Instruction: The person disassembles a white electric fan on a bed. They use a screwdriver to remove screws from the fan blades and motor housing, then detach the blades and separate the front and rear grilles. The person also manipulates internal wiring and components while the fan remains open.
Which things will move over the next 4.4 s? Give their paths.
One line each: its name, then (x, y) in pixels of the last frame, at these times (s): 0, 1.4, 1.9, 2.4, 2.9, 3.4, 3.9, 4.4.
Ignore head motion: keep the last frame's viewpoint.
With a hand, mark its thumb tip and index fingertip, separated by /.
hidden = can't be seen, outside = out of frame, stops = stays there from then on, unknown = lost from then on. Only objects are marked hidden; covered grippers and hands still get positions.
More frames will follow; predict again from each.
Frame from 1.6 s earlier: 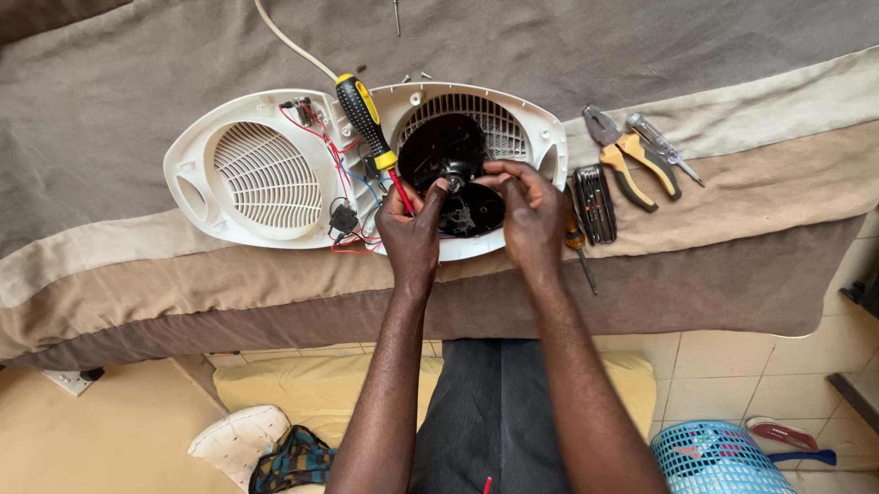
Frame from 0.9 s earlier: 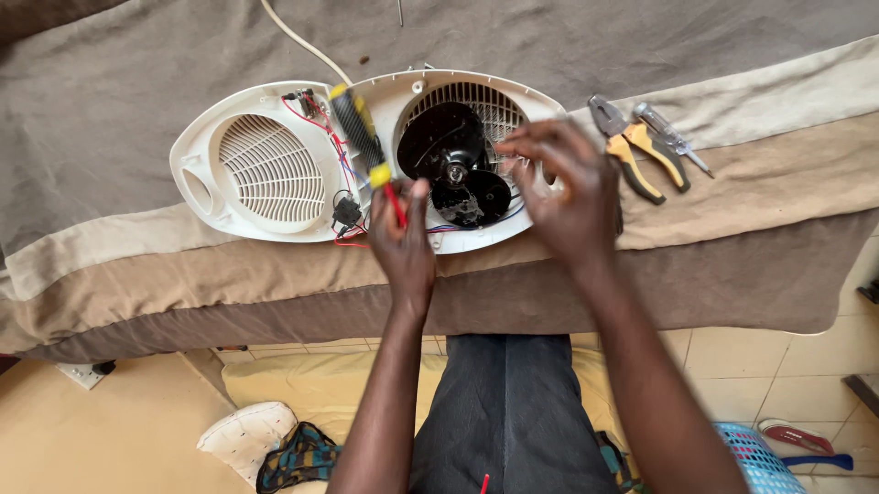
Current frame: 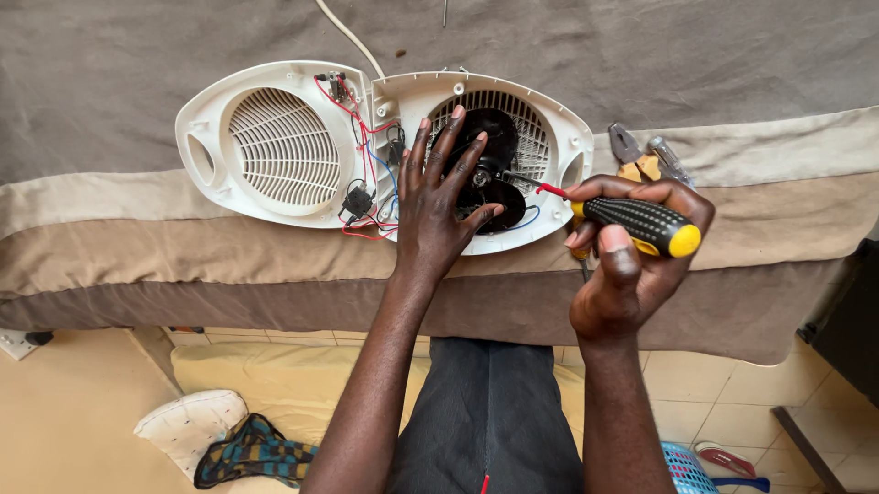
yellow and black screwdriver with red shaft: (604, 214) (455, 263) (472, 253) (482, 259) (474, 258) (468, 267) (458, 248) (473, 246)
left hand: (499, 218)/(486, 136) (493, 249)/(499, 213) (481, 236)/(473, 220) (503, 237)/(491, 209) (487, 233)/(489, 201) (478, 239)/(479, 222) (476, 226)/(472, 210) (472, 232)/(464, 205)
right hand: (615, 223)/(644, 204) (427, 307)/(421, 251) (434, 289)/(458, 252) (466, 305)/(463, 270) (446, 293)/(462, 260) (444, 302)/(462, 276) (430, 295)/(459, 264) (430, 285)/(456, 261)

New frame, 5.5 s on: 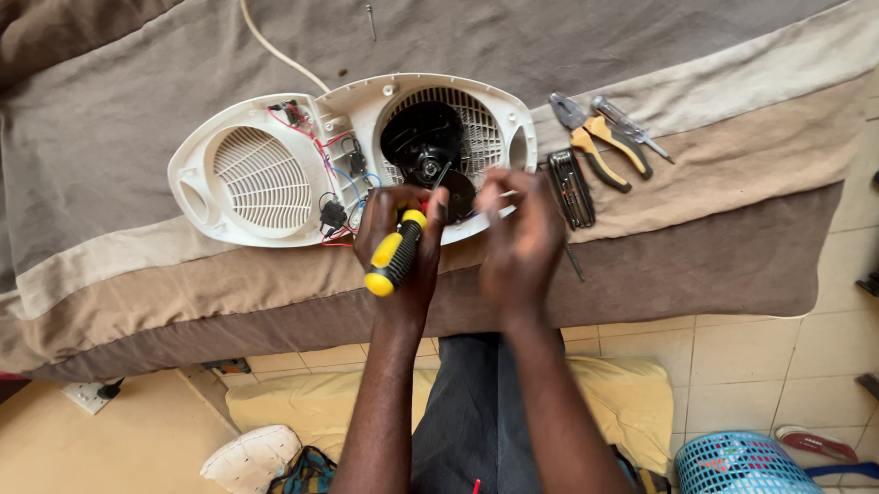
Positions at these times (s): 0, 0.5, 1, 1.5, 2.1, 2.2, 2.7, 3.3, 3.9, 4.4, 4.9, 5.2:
yellow and black screwdriver with red shaft: (402, 240) (395, 234) (331, 258) (390, 171) (364, 193) (360, 206) (367, 233) (370, 237) (365, 232) (343, 238) (373, 254) (342, 211)
black fan blade with metal rotor: (430, 165) (430, 165) (430, 165) (422, 155) (408, 171) (403, 184) (403, 235) (399, 228) (396, 231) (369, 232) (352, 230) (328, 185)
left hand: (438, 197)/(420, 201) (441, 185)/(431, 193) (368, 200)/(383, 220) (408, 163)/(388, 151) (397, 175)/(391, 172) (394, 191)/(386, 187) (397, 226)/(396, 226) (406, 229)/(386, 230) (410, 231)/(386, 239) (389, 235)/(357, 218) (378, 238)/(394, 240) (370, 201)/(366, 201)
right hand: (485, 191)/(484, 173) (479, 162)/(464, 152) (478, 154)/(461, 159) (464, 165)/(454, 171) (447, 183)/(452, 164) (447, 195)/(451, 177) (449, 234)/(444, 216) (450, 237)/(442, 220) (450, 230)/(439, 218) (448, 234)/(423, 222) (388, 245)/(385, 234) (365, 191)/(366, 174)

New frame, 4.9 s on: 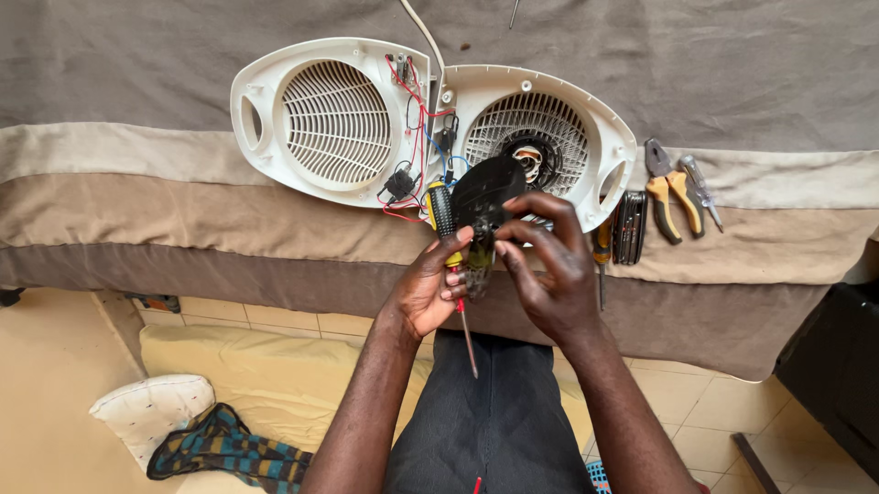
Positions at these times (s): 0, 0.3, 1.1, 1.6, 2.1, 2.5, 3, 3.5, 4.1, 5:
yellow and black screwdriver with red shaft: (449, 247) (442, 197) (430, 42) (440, 40) (400, 63) outside outside outside outside outside
black fan blade with metal rotor: (485, 222) (494, 180) (490, 57) (490, 61) (496, 38) (488, 23) outside outside (501, 0) (501, 13)
long silver screw: hidden hidden hidden hidden outside outside outside outside outside (515, 13)
left hand: (464, 234)/(470, 239) (478, 197)/(469, 195) (503, 56)/(482, 40) (503, 62)/(479, 31) (413, 101)/(454, 25) (496, 39)/outside outside outside outside outside
right hand: (496, 245)/(501, 235) (508, 190)/(513, 175) (530, 39)/(510, 30) (519, 36)/(499, 32) (526, 4)/outside outside outside outside (508, 16)/outside (507, 33)/(519, 10)

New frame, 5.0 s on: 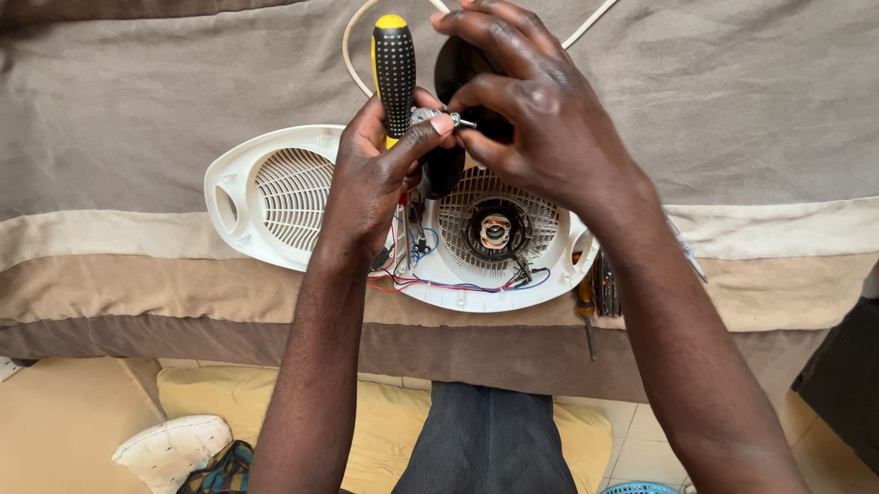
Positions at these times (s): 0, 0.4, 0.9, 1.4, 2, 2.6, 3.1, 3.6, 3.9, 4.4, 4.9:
yellow and black screwdriver with red shaft: (396, 110) (403, 92) (403, 95) (393, 113) (393, 103) (390, 115) (410, 126) (408, 122) (421, 125) stops
black fan blade with metal rotor: (455, 117) (453, 95) (454, 87) (448, 95) (448, 106) (455, 115) (488, 122) (477, 113) (484, 123) stops
long silver screw: (466, 123) (469, 107) (472, 85) (459, 92) (457, 105) (466, 111) (479, 115) (470, 105) (487, 115) (495, 106) (498, 111)
left hand: (444, 121)/(436, 103) (462, 101)/(440, 83) (445, 89)/(440, 67) (427, 85)/(429, 78) (437, 86)/(437, 90) (440, 131)/(448, 90) (452, 117)/(470, 101) (450, 105)/(466, 94) (468, 120)/(480, 98) (475, 114)/(485, 95) (470, 108)/(490, 97)
right hand: (460, 140)/(469, 123) (463, 116)/(470, 95) (477, 103)/(480, 82) (469, 116)/(478, 99) (476, 121)/(480, 117) (483, 127)/(499, 117) (541, 29)/(509, 27) (496, 116)/(496, 102) (498, 133)/(506, 108) (491, 126)/(512, 98) (498, 128)/(517, 105)

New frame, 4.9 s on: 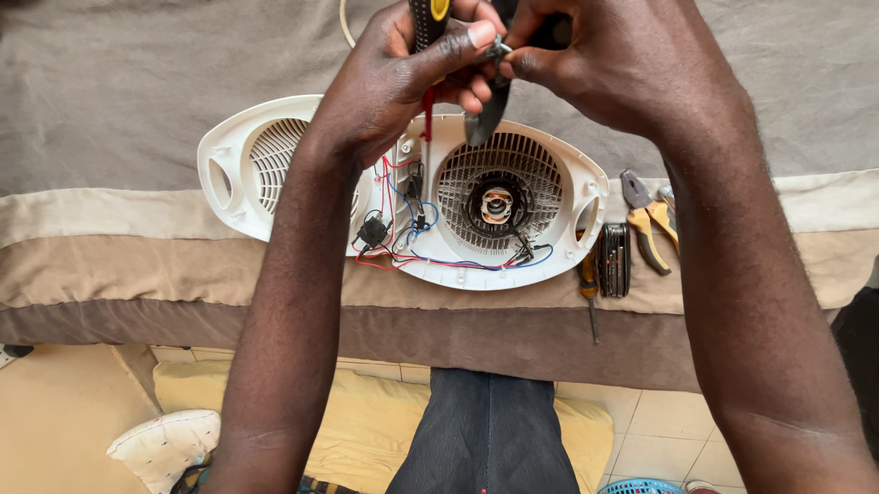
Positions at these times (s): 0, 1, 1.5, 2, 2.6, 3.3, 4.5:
yellow and black screwdriver with red shaft: (429, 52) (414, 52) (434, 67) (436, 51) (417, 80) (396, 110) (449, 137)
black fan blade with metal rotor: (496, 55) (490, 50) (521, 47) (522, 62) (465, 48) (431, 185) (599, 78)
long silver screw: (505, 48) (495, 41) (517, 36) (514, 37) (491, 106) (469, 175) hidden
left hand: (478, 31)/(497, 27) (467, 26)/(481, 29) (478, 33)/(503, 25) (489, 34)/(504, 40) (468, 14)/(463, 30) (423, 151)/(426, 159) (468, 111)/(487, 110)
right hand: (505, 66)/(524, 43) (517, 64)/(545, 7) outside (524, 46)/(523, 24) (494, 42)/(505, 19) (478, 188)/(496, 171) (658, 106)/(664, 77)

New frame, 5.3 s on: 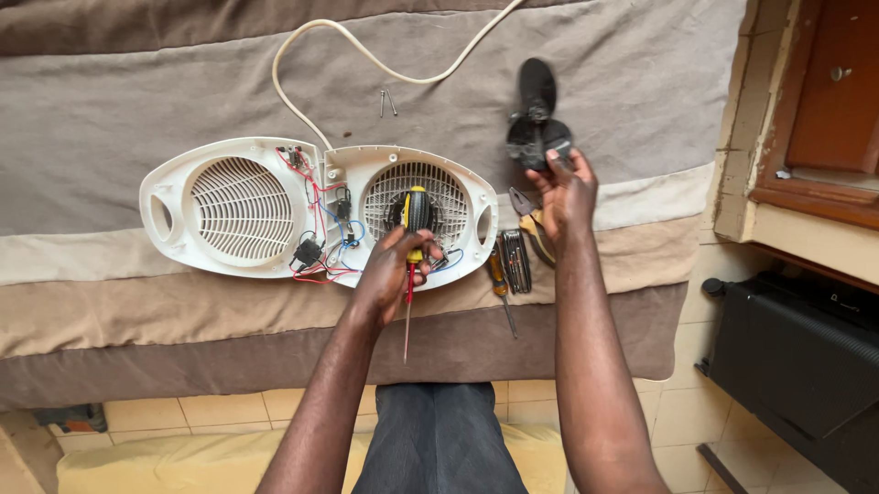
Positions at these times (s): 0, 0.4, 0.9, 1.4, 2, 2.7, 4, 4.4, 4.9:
yellow and black screwdriver with red shaft: (413, 244) (407, 262) (453, 302) (486, 284) (484, 282) (482, 280) (481, 281) (481, 276) (418, 232)
left hand: (422, 234)/(428, 237) (418, 256)/(419, 262) (460, 321)/(449, 322) (414, 255)/(411, 183) (413, 243)/(407, 207) (409, 237)/(397, 214) (408, 249)/(408, 223) (412, 254)/(419, 229) (380, 240)/(371, 214)
right hand: (551, 152)/(556, 140) (538, 230)/(553, 204) (451, 304)/(445, 303) (465, 268)/(481, 260) (467, 267)/(471, 259) (467, 263)/(471, 259) (467, 263)/(471, 259) (464, 263)/(470, 258) (394, 236)/(412, 203)

